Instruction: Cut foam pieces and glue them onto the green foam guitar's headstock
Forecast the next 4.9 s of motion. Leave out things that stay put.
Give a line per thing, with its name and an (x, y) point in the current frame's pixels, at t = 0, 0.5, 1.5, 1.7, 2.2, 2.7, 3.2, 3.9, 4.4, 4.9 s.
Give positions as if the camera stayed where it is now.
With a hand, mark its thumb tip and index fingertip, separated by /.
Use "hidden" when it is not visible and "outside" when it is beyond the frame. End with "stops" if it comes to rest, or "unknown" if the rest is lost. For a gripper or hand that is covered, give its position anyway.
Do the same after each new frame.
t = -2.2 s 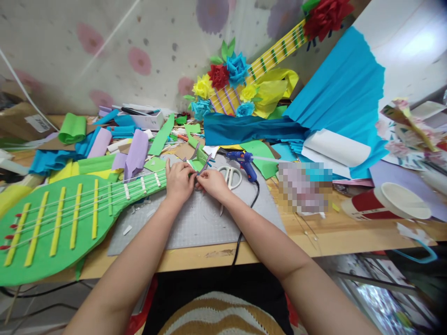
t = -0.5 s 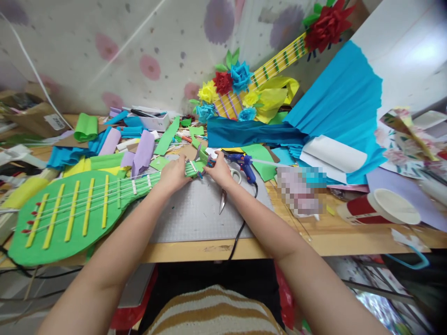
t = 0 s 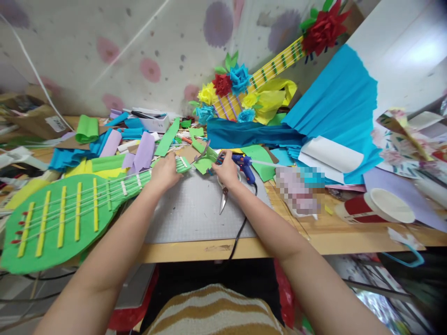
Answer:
left hand: (181, 174)/(175, 157) (169, 158)/(160, 146) (173, 159)/(173, 159) (180, 159)/(177, 155) (204, 176)/(200, 169) (205, 177)/(203, 177) stops
right hand: (213, 165)/(219, 153) (212, 169)/(218, 155) (214, 167)/(220, 155) (211, 167)/(216, 153) (210, 177)/(208, 177) stops

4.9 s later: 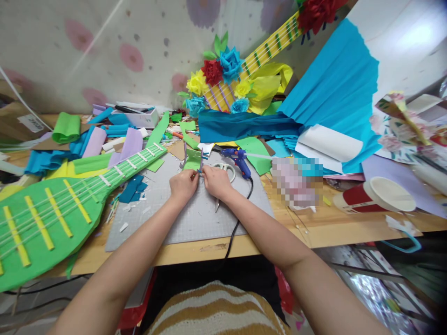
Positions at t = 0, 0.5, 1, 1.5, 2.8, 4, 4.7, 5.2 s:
green foam headstock with blue pegs: (193, 160) (193, 159) (196, 159) (195, 157) (195, 158) (184, 155) (177, 153) (175, 153)
left hand: (197, 175)/(196, 177) (195, 172)/(193, 173) (190, 168)/(190, 170) (195, 170)/(194, 171) (194, 171)/(195, 172) (187, 169)/(188, 170) (181, 166)/(183, 168) (180, 167)/(182, 168)
right hand: (204, 174)/(203, 173) (202, 174)/(202, 173) (203, 174)/(203, 173) (202, 174)/(202, 172) (202, 175)/(202, 173) (195, 170)/(193, 169) (189, 167)/(188, 168) (188, 168)/(185, 167)

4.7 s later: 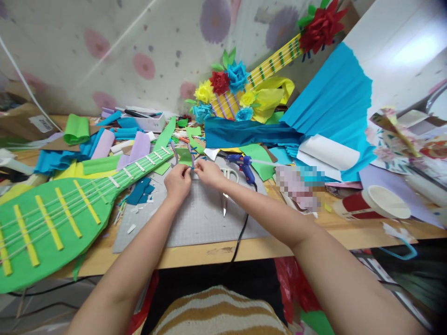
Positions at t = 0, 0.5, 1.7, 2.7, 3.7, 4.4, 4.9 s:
green foam headstock with blue pegs: (184, 156) (183, 157) (193, 162) (193, 163) (194, 159) (191, 159) (189, 159)
left hand: (189, 170)/(190, 171) (188, 171)/(189, 172) (201, 177)/(200, 172) (201, 185)/(205, 189) (197, 170)/(197, 171) (195, 168)/(194, 169) (194, 167)/(195, 168)
right hand: (197, 170)/(195, 171) (195, 172)/(192, 170) (204, 173)/(206, 175) (212, 185)/(208, 187) (206, 176)/(204, 176) (202, 174)/(200, 177) (203, 170)/(202, 173)

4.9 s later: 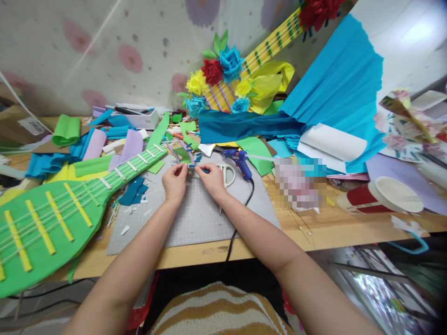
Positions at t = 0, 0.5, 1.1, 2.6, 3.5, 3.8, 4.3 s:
green foam headstock with blue pegs: (182, 156) (182, 156) (181, 156) (174, 164) (176, 167) stops
right hand: (196, 167)/(196, 171) (195, 168)/(195, 171) (195, 169)/(195, 173) (188, 167)/(186, 169) stops

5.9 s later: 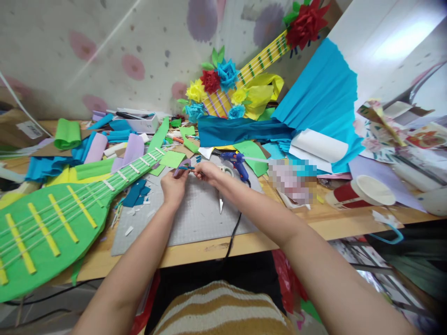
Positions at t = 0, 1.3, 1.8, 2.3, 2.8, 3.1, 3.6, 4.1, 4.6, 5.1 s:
green foam headstock with blue pegs: (182, 170) (178, 167) (178, 165) (179, 165) (180, 165) (179, 166) (188, 155) (185, 160) stops

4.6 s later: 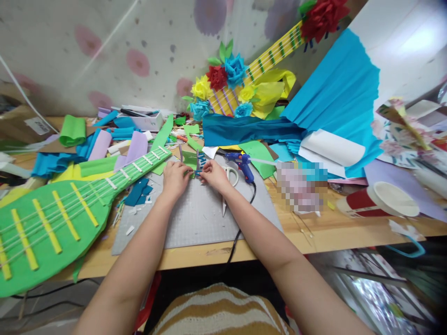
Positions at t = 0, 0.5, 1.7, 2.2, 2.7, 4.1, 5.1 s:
green foam headstock with blue pegs: (189, 161) (189, 161) (187, 161) (186, 161) (186, 162) (175, 170) (182, 173)
left hand: (192, 172)/(192, 172) (191, 173)/(193, 174) (188, 172)/(189, 171) (190, 173)/(192, 172) (191, 174)/(193, 173) (164, 171)/(161, 164) (173, 184)/(169, 177)
right hand: (199, 174)/(204, 169) (202, 174)/(203, 170) (200, 175)/(201, 171) (202, 173)/(200, 173) (204, 173)/(201, 172) (206, 167)/(202, 165) (209, 169)/(205, 168)

